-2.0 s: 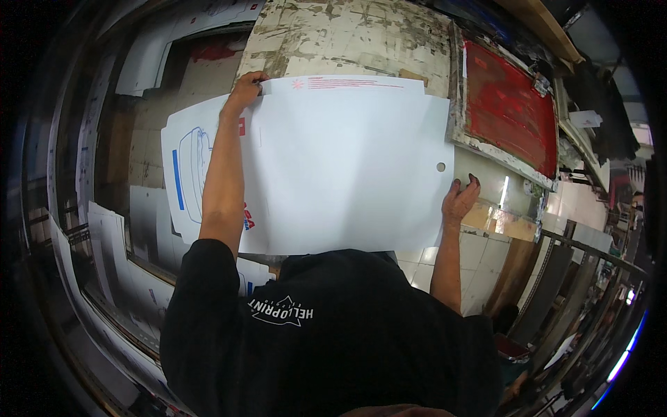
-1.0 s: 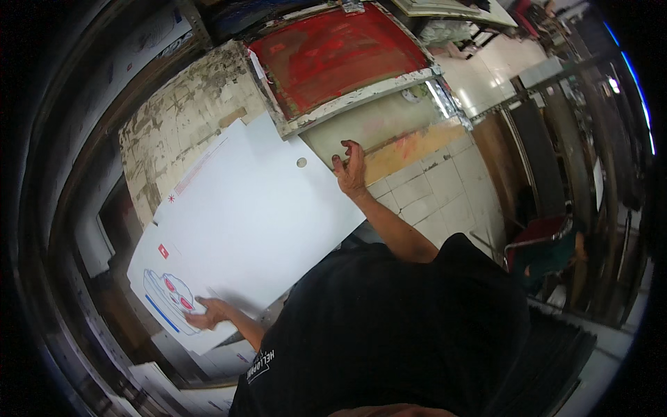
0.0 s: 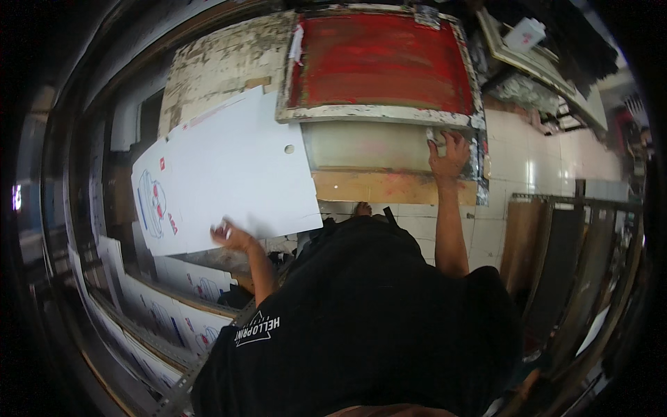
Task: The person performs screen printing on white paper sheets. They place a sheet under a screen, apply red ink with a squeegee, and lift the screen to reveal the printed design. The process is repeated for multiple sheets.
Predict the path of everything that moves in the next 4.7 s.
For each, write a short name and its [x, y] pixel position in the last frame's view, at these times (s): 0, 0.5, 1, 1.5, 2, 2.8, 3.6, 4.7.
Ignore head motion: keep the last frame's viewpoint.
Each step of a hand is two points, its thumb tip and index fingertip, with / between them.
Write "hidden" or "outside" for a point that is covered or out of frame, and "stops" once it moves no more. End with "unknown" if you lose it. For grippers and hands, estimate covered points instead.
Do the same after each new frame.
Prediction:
white printed box sheet: [224, 179] [224, 179] [224, 179] [224, 179] [224, 179] [239, 180] [352, 173] [337, 169]
red screen printing frame: [377, 66] [381, 65] [394, 32] [376, 28] [383, 11] outside [400, 13] outside
roll of tape: [439, 137] [440, 135] [469, 88] [461, 63] stops
left hand: [225, 219]/[213, 227] [288, 117]/[296, 118] [267, 55]/[257, 68] [259, 45]/[248, 60] [219, 124]/[203, 130] [229, 236]/[240, 223] [348, 235]/[352, 225] [309, 177]/[280, 167]
right hand: [432, 142]/[443, 133] [435, 143]/[438, 140] [466, 99]/[466, 94] [462, 75]/[470, 71] [460, 37]/[487, 18] [462, 5]/outside outside outside

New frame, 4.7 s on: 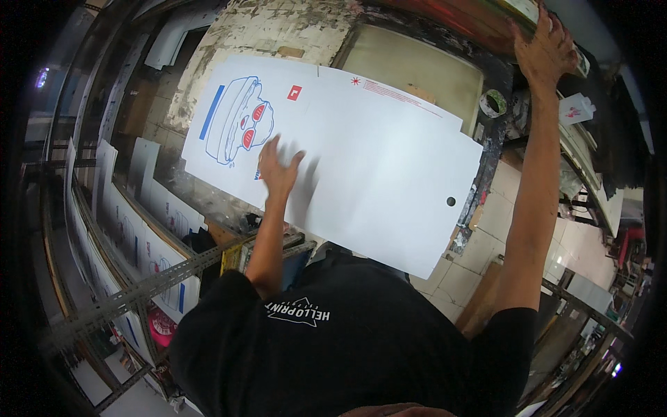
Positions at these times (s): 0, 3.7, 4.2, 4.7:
white printed box sheet: [328, 158] [339, 156] stops
red screen printing frame: [474, 16] hidden hidden [497, 41]
left hand: [301, 156]/[277, 137] [461, 222]/[479, 206] stops

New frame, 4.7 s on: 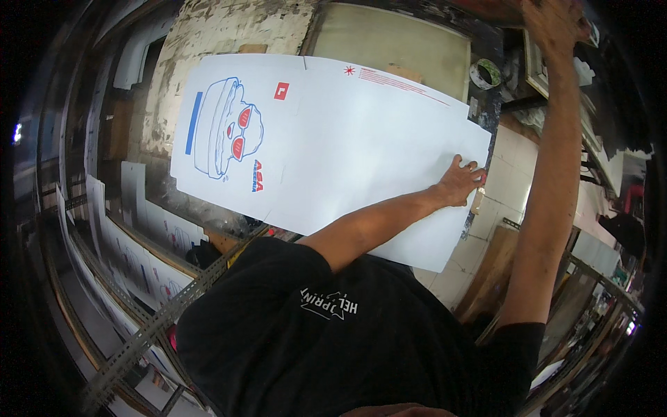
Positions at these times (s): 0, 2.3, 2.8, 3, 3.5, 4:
red screen printing frame: [485, 7] hidden hidden hidden outside [427, 65]

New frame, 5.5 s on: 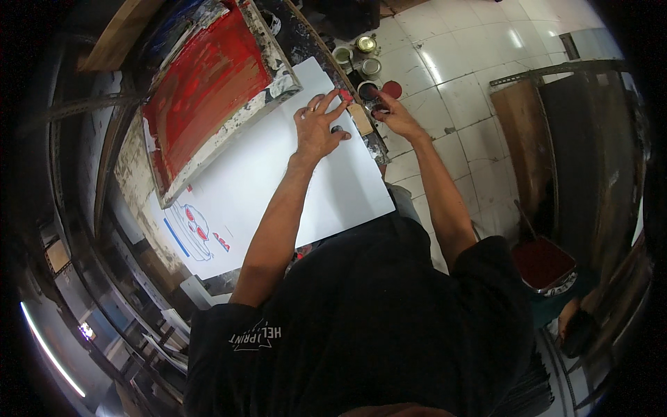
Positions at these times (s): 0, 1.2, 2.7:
right hand: [373, 111]/[369, 102] [370, 137]/[367, 132] [356, 107]/[361, 99]

